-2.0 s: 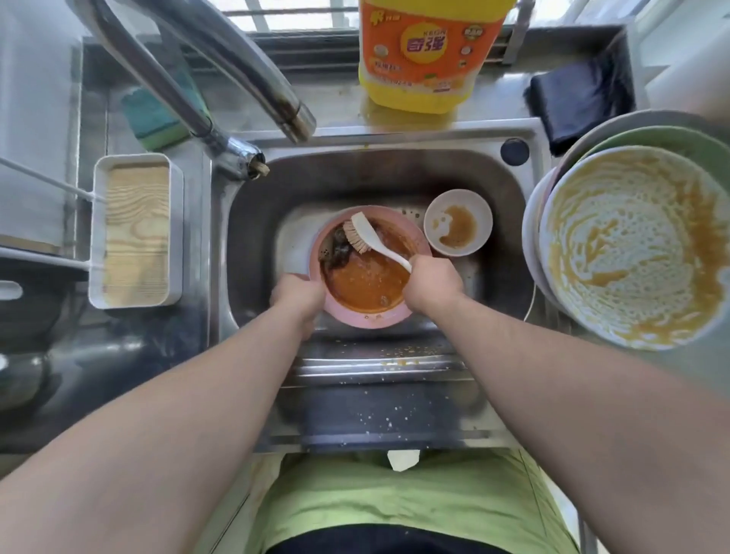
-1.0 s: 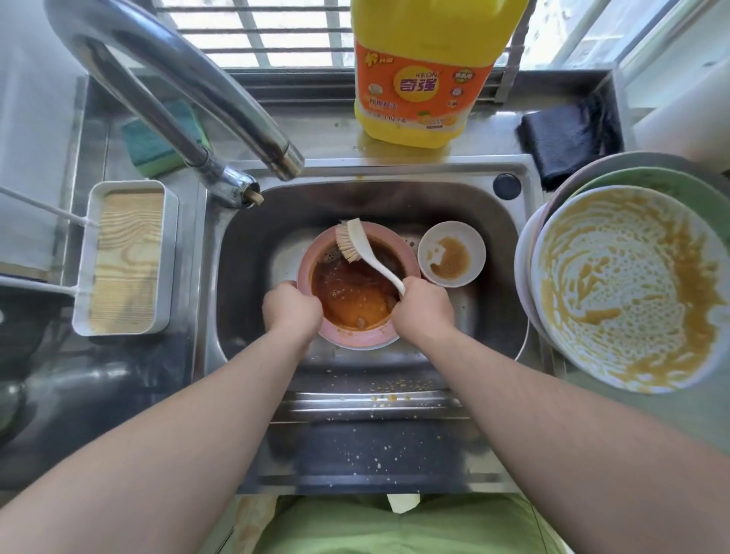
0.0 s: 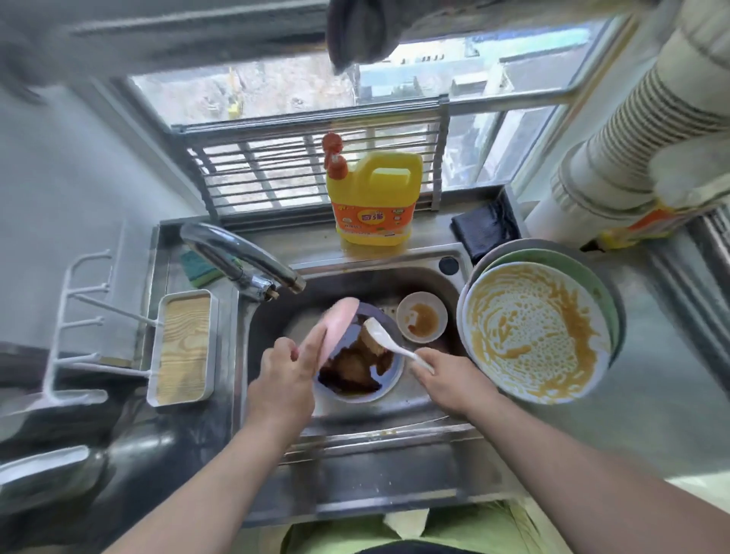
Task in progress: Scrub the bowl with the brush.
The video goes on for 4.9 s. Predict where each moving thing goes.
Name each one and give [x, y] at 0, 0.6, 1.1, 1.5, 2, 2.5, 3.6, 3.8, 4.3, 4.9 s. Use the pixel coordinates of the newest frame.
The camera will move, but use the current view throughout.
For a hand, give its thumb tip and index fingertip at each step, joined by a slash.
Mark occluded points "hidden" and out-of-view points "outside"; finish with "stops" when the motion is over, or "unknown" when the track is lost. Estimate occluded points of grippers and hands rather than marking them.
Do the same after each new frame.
white dish brush: [388, 342] [338, 335] [368, 350] [373, 337] [355, 376] [329, 374] [361, 337] [363, 333] [368, 324] [373, 313]
pink bowl: [334, 331] [330, 370] [330, 359] [340, 354] [318, 349] [334, 352] [335, 361] [338, 359] [345, 352] [353, 344]
left hand: [295, 381]/[316, 326] [284, 362]/[293, 354] [284, 351]/[289, 333] [288, 353]/[292, 338] [276, 351]/[278, 343] [287, 350]/[294, 345] [288, 344]/[288, 334] unknown
right hand: [413, 361]/[416, 366] [367, 356]/[355, 349] [397, 364]/[390, 366] [396, 352]/[387, 353] [384, 399]/[377, 398] [363, 396]/[355, 393] [388, 360]/[380, 361] unknown

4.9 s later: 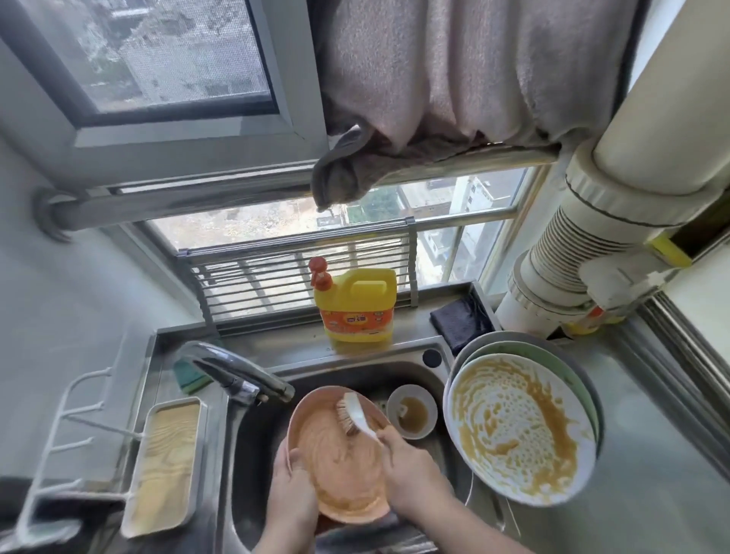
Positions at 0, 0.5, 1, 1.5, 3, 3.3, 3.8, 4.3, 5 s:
white dish brush: [359, 419] [374, 444] [325, 415] [362, 453] [356, 429] [301, 486] [303, 459] [333, 415] [292, 487]
pink bowl: [341, 455] [330, 450] [333, 460] [325, 462] [312, 438] [312, 424] [338, 450] [333, 465] [299, 454]
left hand: [288, 444]/[297, 428] [274, 447]/[286, 431] [289, 442]/[302, 427] [287, 439]/[293, 421] [289, 410]/[293, 417] [272, 421]/[274, 399] [271, 430]/[290, 417] [289, 444]/[305, 430] [250, 438]/[260, 421]
right hand: [380, 447]/[371, 440] [404, 468]/[397, 473] [347, 438]/[339, 440] [384, 472]/[378, 479] [406, 471]/[364, 443] [327, 519]/[324, 516] [326, 497]/[319, 504] [351, 438]/[337, 433] [327, 520]/[322, 517]

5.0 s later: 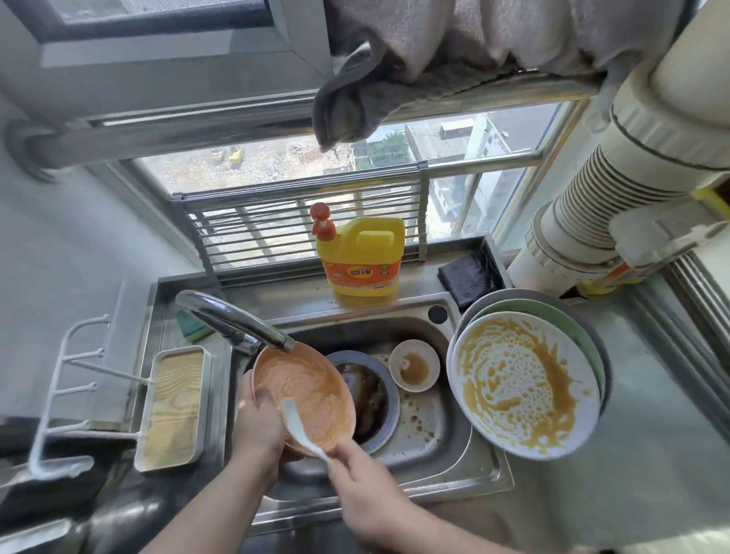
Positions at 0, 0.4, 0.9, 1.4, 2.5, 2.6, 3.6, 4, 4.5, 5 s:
white dish brush: [297, 428] [330, 425] [569, 352] [369, 406] [377, 381] [374, 382] [296, 436] [308, 424] [353, 377] [320, 432]
pink bowl: [303, 399] [317, 382] [508, 387] [531, 381] stops
blue bowl: [365, 399] [365, 399] [365, 399] [365, 399] [309, 383] [310, 394] [202, 448] [239, 450] [338, 434] [354, 413]
left hand: [256, 382]/[265, 367] [258, 377]/[271, 359] [448, 376]/[446, 362] [330, 421]/[337, 418] [287, 430]/[287, 390] [294, 430]/[289, 381] [268, 409]/[265, 392] [279, 399]/[280, 382] [281, 399]/[290, 386] [261, 390]/[259, 378]
right hand: [331, 459]/[326, 456] [359, 467]/[363, 455] [575, 406]/[589, 412] [411, 443]/[431, 458] [396, 414]/[413, 421] [395, 415]/[410, 420] [334, 467]/[320, 457] [346, 451]/[350, 467] [382, 409]/[381, 418] [362, 478]/[363, 490]

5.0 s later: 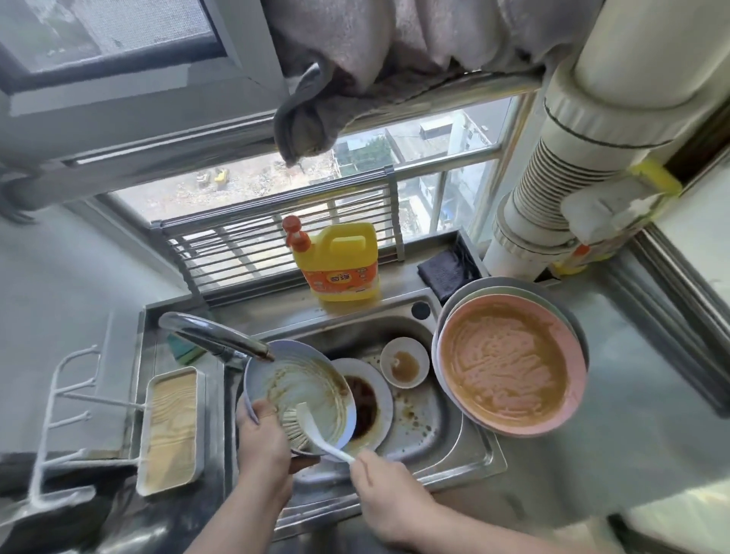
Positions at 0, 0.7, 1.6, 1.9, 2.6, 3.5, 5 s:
white dish brush: [315, 435] [363, 423] [319, 451] [348, 385] [306, 365] [295, 373] [327, 429]
blue bowl: [299, 396] [308, 416] [308, 389] [297, 394] [306, 400] [317, 401] [285, 399]
left hand: [255, 401]/[253, 390] [266, 386]/[271, 369] [281, 398]/[280, 361] [275, 393]/[276, 358] [272, 380]/[268, 357] [277, 382]/[273, 366] [243, 394]/[243, 382]
right hand: [359, 475]/[361, 487] [401, 433]/[413, 443] [350, 479]/[364, 479] [372, 408]/[385, 417] [327, 387]/[335, 410] [306, 420]/[302, 436] [357, 463]/[360, 475]

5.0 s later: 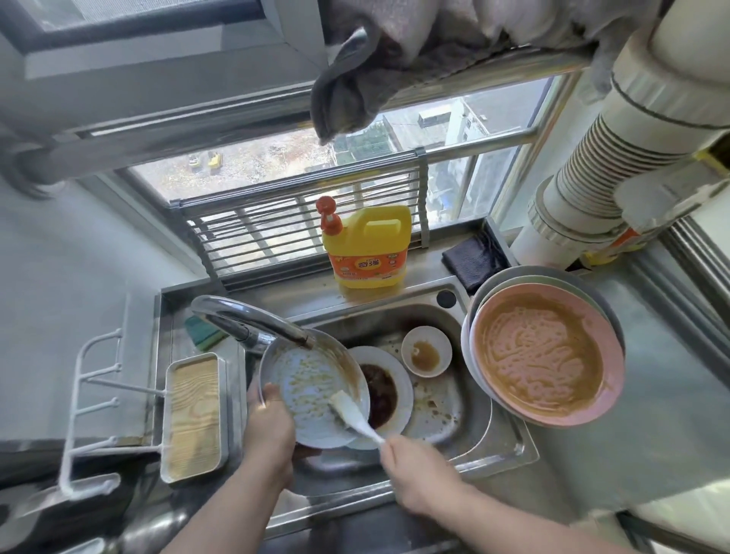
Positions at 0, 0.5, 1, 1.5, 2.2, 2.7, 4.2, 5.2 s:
white dish brush: [355, 418] [345, 425] [323, 390] [316, 374] [539, 305] [387, 376] [392, 374] [375, 394]
blue bowl: [314, 387] [321, 380] [326, 382] [347, 383] [490, 352] [549, 351] stops
wide white bowl: [378, 395] [378, 395] [378, 395] [378, 395] [378, 395] [378, 395] [385, 351] [365, 375]
left hand: [268, 382]/[266, 369] [274, 376]/[277, 355] [290, 381]/[286, 356] [280, 384]/[290, 370] [440, 363]/[437, 349] [350, 410]/[356, 396] [321, 427]/[316, 378] [295, 416]/[297, 408]
right hand: [387, 452]/[390, 464] [376, 462]/[384, 485] [352, 423]/[357, 452] [347, 395]/[367, 423] [565, 360]/[575, 368] [420, 407]/[441, 430] [413, 390]/[421, 400] [410, 420]/[392, 405]

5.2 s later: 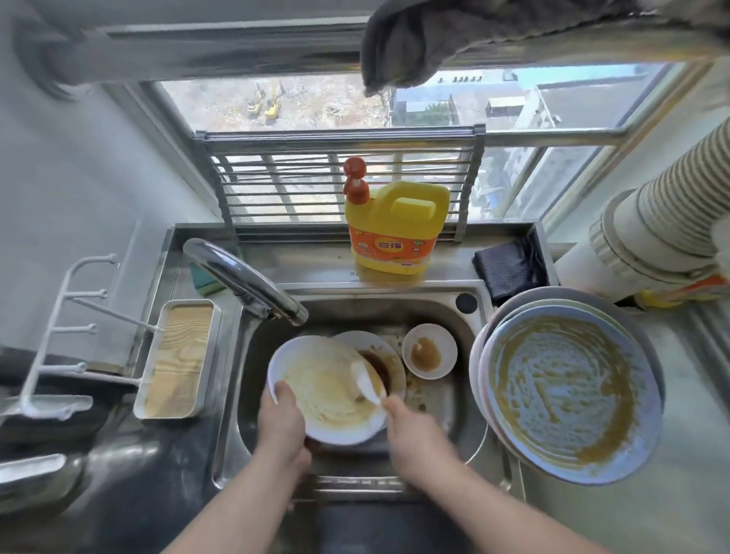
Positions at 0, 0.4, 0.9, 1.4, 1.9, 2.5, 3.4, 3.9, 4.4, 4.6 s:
white dish brush: [366, 384] [336, 401] [370, 374] [364, 395] [324, 383] [367, 391] [332, 396] [373, 407] [387, 351] [374, 360]
wide white bowl: [327, 390] [320, 374] [324, 373] [315, 355] [340, 359] [324, 352] [347, 363] [331, 355] [333, 372] [331, 369]
left hand: [279, 384]/[283, 376] [274, 365]/[281, 359] [272, 358]/[281, 355] [272, 338]/[282, 332] [286, 331]/[306, 336] [287, 333]/[285, 318] [284, 344]/[316, 344] [284, 339]/[302, 333] [287, 346]/[300, 343] [277, 351]/[293, 348]
right hand: [396, 421]/[381, 400] [377, 444]/[357, 421] [401, 408]/[388, 391] [396, 427]/[404, 448] [357, 418]/[367, 437] [400, 441]/[393, 443] [364, 425]/[376, 450] [412, 434]/[424, 459] [415, 377]/[420, 399] [400, 386]/[404, 407]

